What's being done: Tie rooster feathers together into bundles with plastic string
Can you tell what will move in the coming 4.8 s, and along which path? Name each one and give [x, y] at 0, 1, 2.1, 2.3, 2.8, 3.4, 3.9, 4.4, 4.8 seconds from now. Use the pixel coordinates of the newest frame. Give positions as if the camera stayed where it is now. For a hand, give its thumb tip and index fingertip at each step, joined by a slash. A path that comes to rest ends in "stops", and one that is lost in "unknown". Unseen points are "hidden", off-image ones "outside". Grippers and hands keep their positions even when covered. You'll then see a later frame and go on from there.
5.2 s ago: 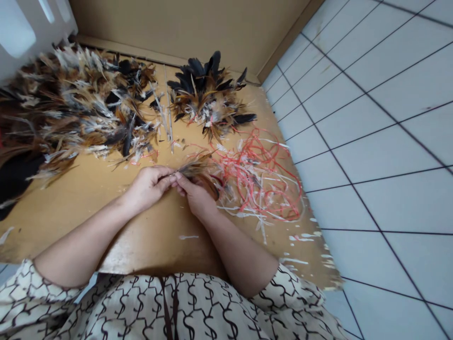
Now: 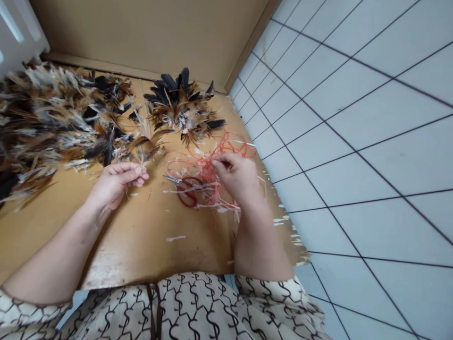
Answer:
right hand: [212, 162]/[208, 165] [236, 159]/[234, 162] [244, 166]/[235, 165] [254, 171]/[248, 171] [251, 179]/[247, 183] [252, 170]/[250, 172] [248, 184]/[249, 188] [251, 183]/[249, 188] [254, 192]/[252, 193]

